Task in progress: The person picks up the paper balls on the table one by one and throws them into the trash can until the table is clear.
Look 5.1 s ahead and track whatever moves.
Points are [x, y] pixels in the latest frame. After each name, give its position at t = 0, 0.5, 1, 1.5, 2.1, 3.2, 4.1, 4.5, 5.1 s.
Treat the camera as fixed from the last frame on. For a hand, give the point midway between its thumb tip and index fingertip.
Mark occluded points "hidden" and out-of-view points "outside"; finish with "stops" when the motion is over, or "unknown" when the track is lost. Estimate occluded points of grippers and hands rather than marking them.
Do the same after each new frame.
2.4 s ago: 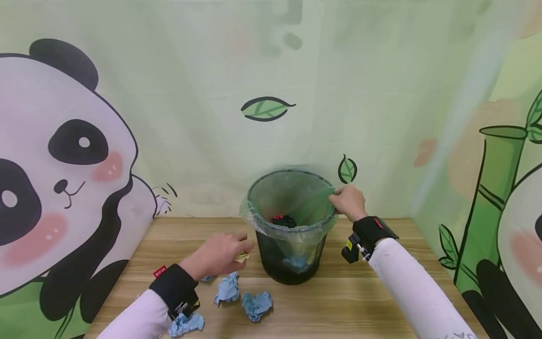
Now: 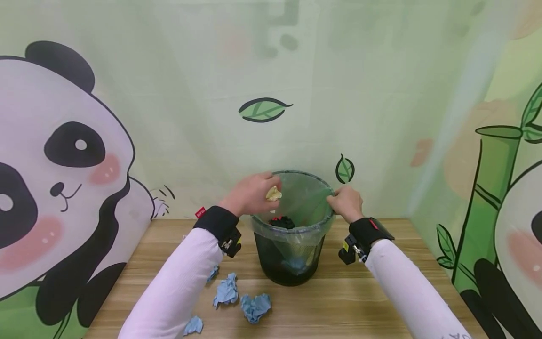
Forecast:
yellow crumpled paper ball: [273, 194] [275, 196] [270, 223] stops
left hand: [276, 194] [279, 195] [277, 196] [273, 209] [266, 238] [268, 291] [270, 302] [264, 302] [260, 297]

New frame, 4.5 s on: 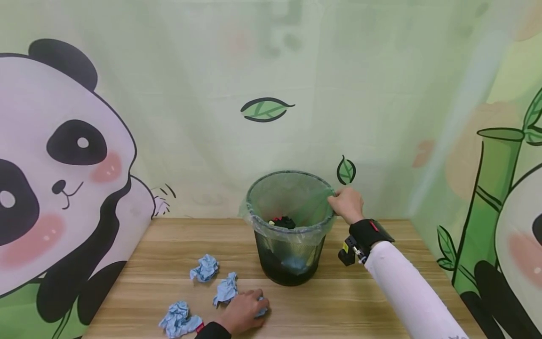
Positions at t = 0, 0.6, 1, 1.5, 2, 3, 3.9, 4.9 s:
blue crumpled paper ball: [261, 307] [258, 303] [254, 296] [251, 280] [250, 265] [251, 234] [266, 206] [290, 196]
left hand: [265, 302] [261, 297] [257, 291] [255, 274] [253, 262] [257, 232] [270, 205] [291, 196]

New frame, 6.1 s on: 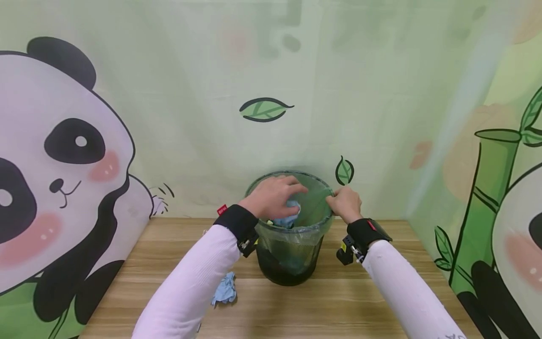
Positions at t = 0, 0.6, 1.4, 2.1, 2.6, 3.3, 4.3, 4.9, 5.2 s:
blue crumpled paper ball: [287, 215] [291, 252] stops
blue crumpled paper ball: [186, 323] [186, 323] [186, 323] [186, 323] [186, 323] [189, 319] [189, 314] [194, 288] [196, 273]
left hand: [298, 197] [289, 202] [262, 220] [230, 248] [211, 278] [199, 298] [198, 308] [201, 282] [202, 269]

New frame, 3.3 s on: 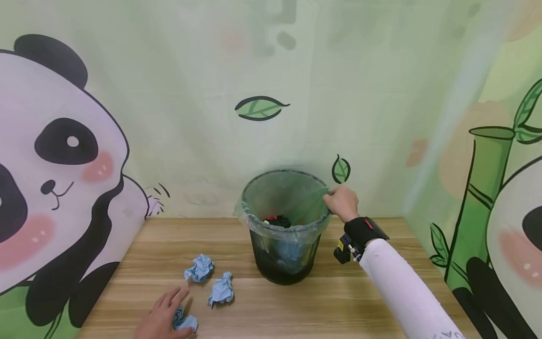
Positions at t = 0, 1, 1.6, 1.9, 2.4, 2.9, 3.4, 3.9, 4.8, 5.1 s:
blue crumpled paper ball: [184, 321] [184, 317] [188, 290] [191, 275] [198, 251] [205, 224] [212, 204] [225, 190] [265, 185] [274, 187]
left hand: [196, 298] [195, 309] [198, 283] [199, 269] [205, 247] [213, 222] [219, 204] [231, 190] [266, 185] [274, 188]

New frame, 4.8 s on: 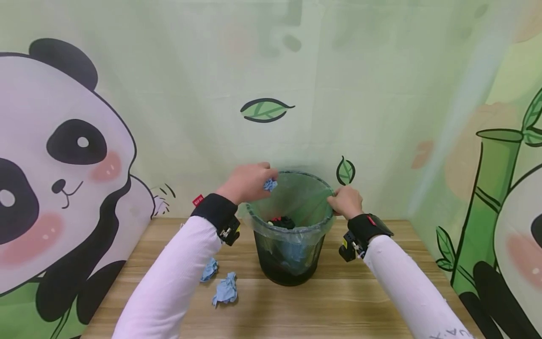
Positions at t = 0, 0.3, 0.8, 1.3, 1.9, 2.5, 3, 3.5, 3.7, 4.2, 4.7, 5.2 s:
blue crumpled paper ball: [270, 186] [278, 188] [287, 194] [288, 195] hidden hidden hidden hidden hidden hidden hidden hidden
blue crumpled paper ball: [225, 290] [225, 290] [225, 290] [225, 290] [225, 290] [225, 290] [225, 290] [225, 290] [225, 290] [230, 290] [232, 299] [234, 301]
left hand: [270, 186] [278, 189] [286, 195] [289, 197] [286, 195] [259, 197] [243, 211] [240, 240] [240, 250] [240, 276] [239, 287] [238, 292]

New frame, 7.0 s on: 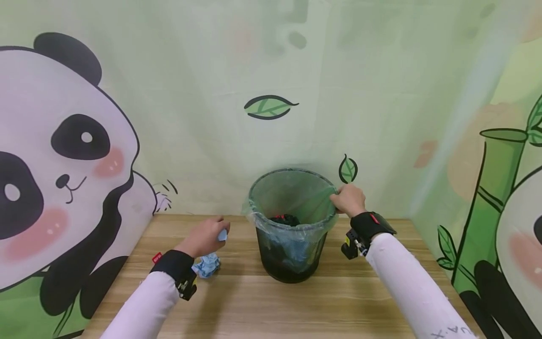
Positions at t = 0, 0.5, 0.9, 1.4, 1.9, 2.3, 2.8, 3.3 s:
blue crumpled paper ball: [222, 235] [224, 221] [227, 207] [239, 194] [259, 192] [276, 195] [288, 205] [294, 200]
left hand: [227, 233] [229, 220] [232, 207] [243, 195] [260, 194] [276, 198] [288, 206] [296, 201]

